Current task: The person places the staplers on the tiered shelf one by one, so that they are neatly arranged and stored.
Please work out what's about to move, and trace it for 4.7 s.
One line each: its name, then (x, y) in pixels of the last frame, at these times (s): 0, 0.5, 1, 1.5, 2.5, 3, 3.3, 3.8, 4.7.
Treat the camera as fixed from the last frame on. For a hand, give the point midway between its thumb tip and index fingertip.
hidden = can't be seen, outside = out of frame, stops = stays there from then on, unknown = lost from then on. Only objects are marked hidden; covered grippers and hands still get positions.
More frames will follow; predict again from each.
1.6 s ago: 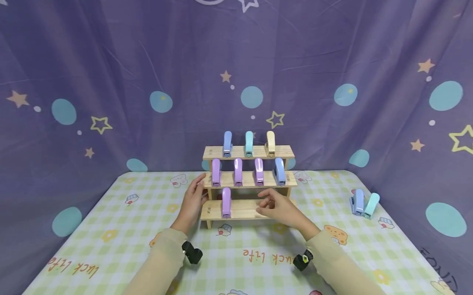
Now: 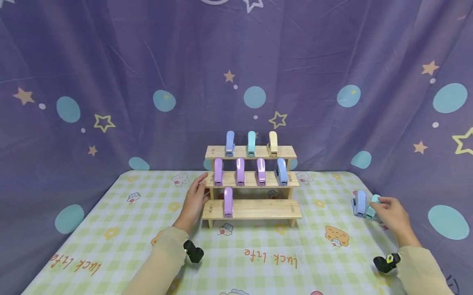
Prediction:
mint green stapler: (372, 206) (374, 206) (373, 206) (374, 206) (374, 207) (379, 199) (373, 193) (346, 189) (292, 202)
right hand: (370, 200) (371, 205) (369, 207) (368, 209) (368, 209) (372, 203) (366, 197) (340, 193) (288, 207)

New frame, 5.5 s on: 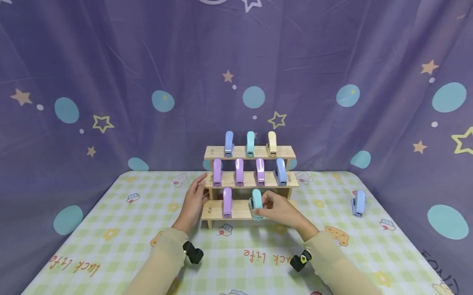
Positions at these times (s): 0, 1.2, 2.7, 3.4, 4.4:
right hand: (253, 208) (245, 206) (281, 204) (334, 190) (358, 199)

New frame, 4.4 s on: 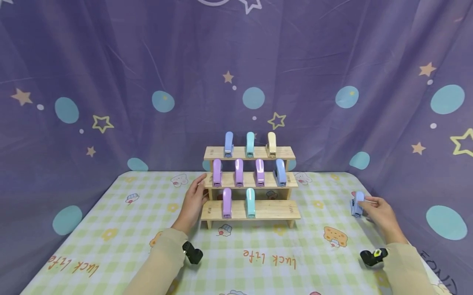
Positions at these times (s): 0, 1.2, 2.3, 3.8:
blue stapler: (358, 204) (355, 206) (310, 205) (277, 202)
right hand: (357, 200) (351, 205) (306, 206) (272, 203)

